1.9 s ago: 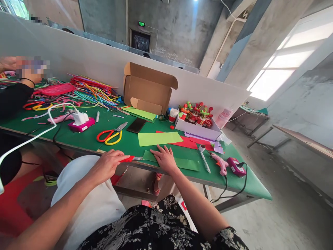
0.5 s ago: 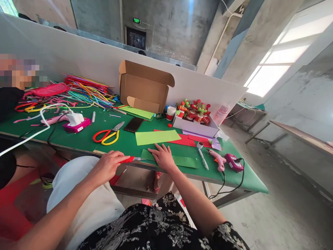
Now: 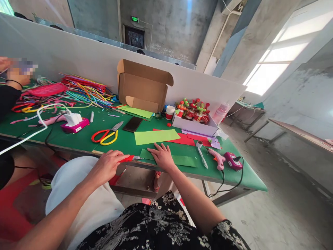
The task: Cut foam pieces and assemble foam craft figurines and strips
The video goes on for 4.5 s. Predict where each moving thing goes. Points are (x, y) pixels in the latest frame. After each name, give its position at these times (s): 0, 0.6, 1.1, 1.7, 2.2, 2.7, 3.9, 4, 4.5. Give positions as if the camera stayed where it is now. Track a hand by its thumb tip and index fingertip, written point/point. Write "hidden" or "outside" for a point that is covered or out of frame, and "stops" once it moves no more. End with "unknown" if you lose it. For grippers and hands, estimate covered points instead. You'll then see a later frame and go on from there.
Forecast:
red utility knife: (126, 159) (129, 159) (132, 158) stops
left hand: (117, 161)/(130, 156) (120, 162)/(132, 157) (123, 160)/(135, 157) stops

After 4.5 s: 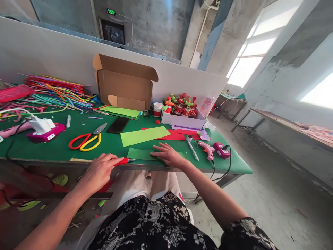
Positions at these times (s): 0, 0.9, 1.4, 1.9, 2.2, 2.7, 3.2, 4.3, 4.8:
red utility knife: (122, 162) (125, 162) (125, 163) (127, 163) (128, 163) (130, 162) (133, 162) (136, 162) (139, 162)
left hand: (111, 164)/(125, 159) (113, 165)/(127, 160) (114, 166)/(129, 160) (116, 166)/(130, 160) (116, 165)/(131, 160) (119, 165)/(133, 160) (122, 165)/(136, 160) (126, 165)/(139, 161) (128, 165)/(141, 160)

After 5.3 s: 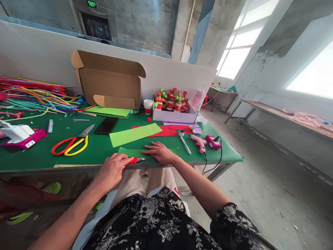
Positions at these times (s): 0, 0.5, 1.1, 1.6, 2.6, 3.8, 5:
red utility knife: (132, 161) (117, 161) (119, 161) (121, 162) (128, 160) (131, 160) (127, 161)
dark green foam strip: (147, 154) (135, 153) (134, 153) (134, 153) hidden (133, 153) (127, 153)
left hand: (121, 164)/(135, 159) (105, 165)/(120, 158) (109, 165)/(122, 159) (111, 165)/(124, 159) (118, 163)/(131, 158) (120, 163)/(132, 158) (116, 163)/(128, 158)
right hand: (151, 153)/(142, 152) (138, 153)/(131, 149) (150, 154)/(143, 151) (150, 154)/(143, 151) unknown

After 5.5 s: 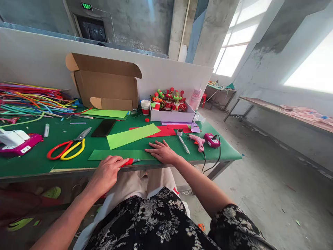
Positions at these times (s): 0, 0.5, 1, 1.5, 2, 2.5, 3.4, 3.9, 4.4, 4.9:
red utility knife: (127, 162) (129, 163) (132, 163) (134, 163) (138, 163) (139, 163) (86, 173) (74, 145) (57, 150) (58, 149)
dark green foam strip: (124, 155) (124, 155) (124, 154) (124, 155) (125, 153) (124, 156) (126, 154) (126, 154) (126, 155) (131, 154)
left hand: (116, 166)/(129, 160) (119, 166)/(131, 161) (122, 165)/(134, 160) (123, 166)/(136, 161) (127, 165)/(139, 160) (130, 166)/(141, 161) (85, 171)/(89, 164) (71, 150)/(73, 145) (88, 147)/(91, 148) (126, 152)/(129, 149)
right hand: (151, 153)/(145, 150) (151, 153)/(144, 150) (151, 153)/(144, 150) (151, 152)/(145, 149) (152, 153)/(148, 152) (152, 153)/(148, 151) (152, 154)/(149, 146) (149, 166)/(147, 149) (149, 160)/(147, 148) (151, 152)/(149, 145)

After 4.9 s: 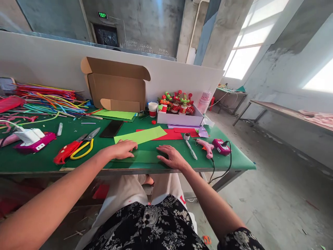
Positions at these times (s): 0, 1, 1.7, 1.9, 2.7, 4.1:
dark green foam strip: hidden (127, 160) (115, 145) (115, 145) (157, 139) (157, 139)
left hand: (131, 155)/(134, 152) (130, 156)/(130, 152) (96, 146)/(95, 153) (94, 153)/(93, 159) (124, 157)/(126, 162) (117, 161)/(120, 163)
right hand: (156, 157)/(154, 148) (141, 173)/(140, 162) (137, 161)/(139, 154) (137, 159)/(138, 152) (140, 156)/(137, 145) (161, 159)/(160, 160)

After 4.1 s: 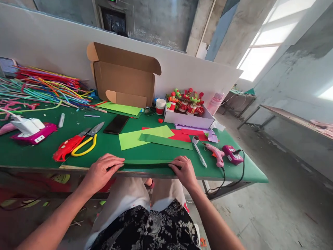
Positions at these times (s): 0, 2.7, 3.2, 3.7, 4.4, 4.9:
right hand: (168, 163)/(166, 164) (175, 163)/(181, 166) (176, 164)/(181, 167) (179, 160)/(181, 160) (179, 159)/(175, 153) (178, 159)/(175, 153)

